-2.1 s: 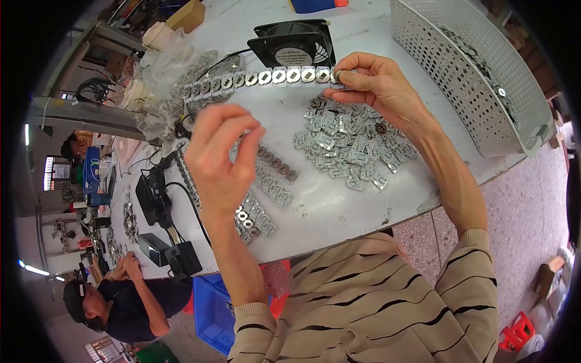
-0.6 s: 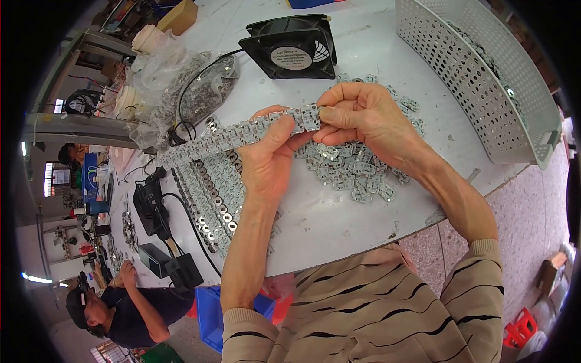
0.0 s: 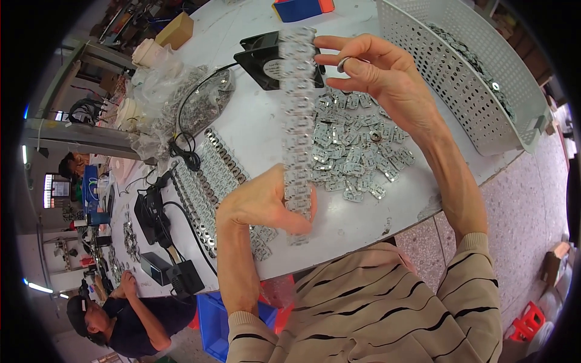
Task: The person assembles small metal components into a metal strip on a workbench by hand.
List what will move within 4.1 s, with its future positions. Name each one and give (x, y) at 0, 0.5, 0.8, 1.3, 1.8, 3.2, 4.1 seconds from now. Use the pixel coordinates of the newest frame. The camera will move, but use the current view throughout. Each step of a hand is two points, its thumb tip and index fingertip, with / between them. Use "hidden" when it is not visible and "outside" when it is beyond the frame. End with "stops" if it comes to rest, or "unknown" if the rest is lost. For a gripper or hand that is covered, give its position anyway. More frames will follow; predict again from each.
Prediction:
long metal strip of linked clips: (298, 132) (263, 109) (248, 138) (241, 140) (234, 141) (233, 144) (229, 151)
small round metal disc: (343, 64) (349, 50) (317, 93) (312, 114) (314, 117) (311, 120) (310, 115)
left hand: (307, 228)/(308, 215) (198, 150)/(250, 141) (300, 121)/(312, 101) (260, 131)/(271, 120) (264, 129)/(270, 116) (272, 125)/(279, 116) (282, 125)/(285, 114)
right hand: (349, 61)/(340, 63) (358, 50)/(347, 45) (323, 92)/(316, 87) (319, 110)/(313, 110) (318, 115)/(315, 112) (315, 121)/(310, 117) (316, 116)/(310, 114)

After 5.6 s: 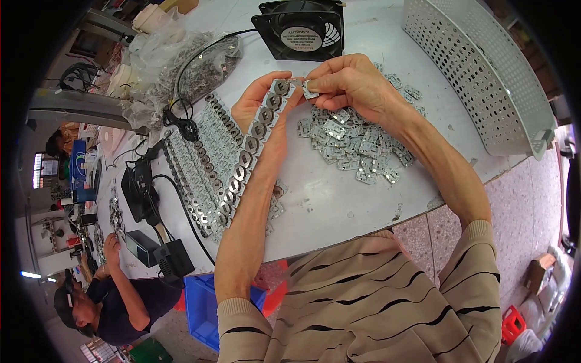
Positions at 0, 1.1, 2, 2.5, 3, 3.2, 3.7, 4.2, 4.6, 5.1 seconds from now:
long metal strip of linked clips: (251, 145) (254, 142) (249, 130) (250, 129) (248, 131) (249, 131) (251, 137) (255, 148) (256, 152) (246, 139)
small round metal disc: hidden hidden hidden hidden hidden hidden hidden hidden (330, 90) (340, 78)
short metal clip segment: (303, 86) (309, 84) (302, 77) (300, 77) (302, 77) (302, 80) (311, 89) (319, 96) stops
left hand: (302, 90)/(290, 76) (304, 84)/(298, 76) (302, 80)/(299, 71) (302, 79)/(300, 73) (300, 80)/(296, 73) (302, 81)/(300, 75) (313, 89)/(307, 85) (328, 98)/(322, 95) (325, 100)/(321, 97) (313, 88)/(315, 79)
right hand: (316, 88)/(310, 86) (319, 81)/(315, 81) (318, 74)/(314, 71) (318, 76)/(315, 76) (320, 76)/(318, 73) (320, 81)/(317, 75) (331, 84)/(324, 80) (336, 97)/(338, 95) (333, 91)/(335, 93) (343, 73)/(342, 76)

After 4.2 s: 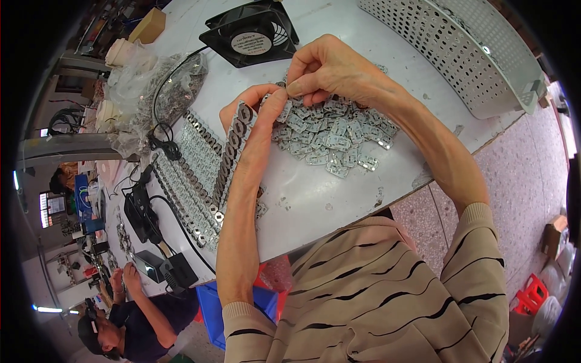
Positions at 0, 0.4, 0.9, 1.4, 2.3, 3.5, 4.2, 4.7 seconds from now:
long metal strip of linked clips: (230, 156) (231, 160) (219, 149) stops
small round metal disc: hidden (284, 85) (291, 71) (281, 86) (278, 90) hidden hidden hidden
short metal clip segment: (276, 94) (275, 95) (277, 94) (269, 92) (272, 93) (265, 84) (264, 79) (269, 79)
left hand: (284, 94)/(281, 92) (282, 97)/(280, 94) (268, 88)/(270, 79) (257, 91)/(258, 82) (261, 90)/(261, 83) (259, 86)/(257, 79) (258, 79)/(255, 75) (257, 77)/(258, 74)
right hand: (292, 92)/(295, 89) (287, 86)/(291, 88) (292, 66)/(294, 69) (285, 82)/(286, 83) (282, 88)/(283, 85) (271, 78)/(270, 78) (269, 74)/(269, 73) (275, 76)/(275, 73)

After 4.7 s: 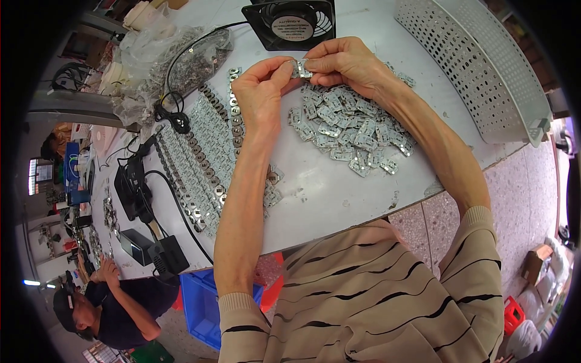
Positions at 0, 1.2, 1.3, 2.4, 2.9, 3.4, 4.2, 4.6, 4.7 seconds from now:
small round metal disc: hidden (310, 68) (312, 69) (307, 74) (307, 83) hidden hidden hidden hidden
short metal clip segment: (301, 68) (306, 81) (306, 80) (297, 82) (300, 86) (307, 73) (305, 75) stops
left hand: (290, 63)/(291, 60) (302, 73)/(304, 73) (302, 73)/(302, 73) (291, 76)/(292, 68) (298, 78)/(298, 72) (292, 74)/(293, 64) (295, 74)/(298, 67) (294, 73)/(295, 64) (293, 72)/(294, 64)
right hand: (309, 66)/(307, 64) (315, 71)/(318, 72) (313, 71)/(316, 73) (315, 75)/(310, 72) (311, 82)/(307, 78) (318, 71)/(312, 67) (312, 70)/(306, 67) stops

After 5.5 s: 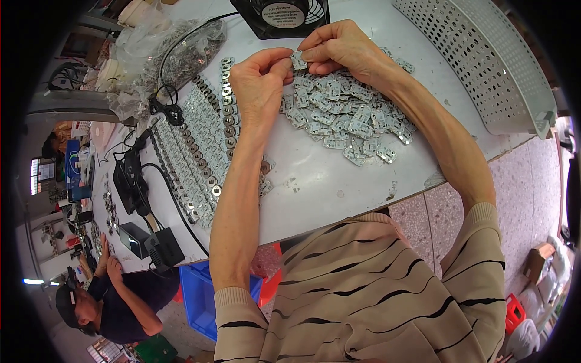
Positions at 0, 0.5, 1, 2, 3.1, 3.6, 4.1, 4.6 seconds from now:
long metal strip of linked clips: (228, 118) (228, 118) (228, 118) hidden (225, 110) (191, 105) (220, 34) (215, 48)
small round metal disc: hidden hidden hidden hidden (318, 39) (314, 39) (315, 28) (301, 62)
right hand: (306, 56)/(302, 52) (304, 54)/(300, 51) (306, 51)/(302, 48) (312, 55)/(307, 53) (321, 36)/(317, 33) (316, 39)/(312, 39) (320, 25)/(313, 28) (307, 57)/(301, 58)

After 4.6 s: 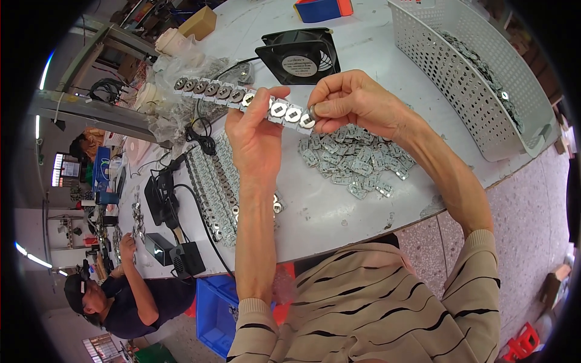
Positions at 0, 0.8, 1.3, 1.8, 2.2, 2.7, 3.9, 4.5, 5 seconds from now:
long metal strip of linked clips: (245, 99) (240, 101) (292, 98) (302, 135) (267, 93) (250, 121) (247, 121) (252, 121) (253, 121)
small round metal disc: (313, 112) (312, 105) (332, 66) (332, 76) (332, 66) (322, 81) (316, 106) (316, 101) (317, 96)
left hand: (262, 96)/(260, 84) (284, 100)/(264, 98) (321, 134)/(310, 107) (289, 173)/(294, 156) (283, 102)/(286, 89) (277, 107)/(283, 94) (289, 109)/(289, 101) (290, 109)/(295, 101) (290, 107)/(294, 99)
right hand: (318, 107)/(314, 108) (318, 101)/(313, 106) (335, 65)/(328, 64) (336, 73)/(331, 73) (337, 64)/(329, 64) (328, 80)/(323, 82) (318, 106)/(315, 100) (317, 100)/(315, 101) (319, 94)/(316, 96)

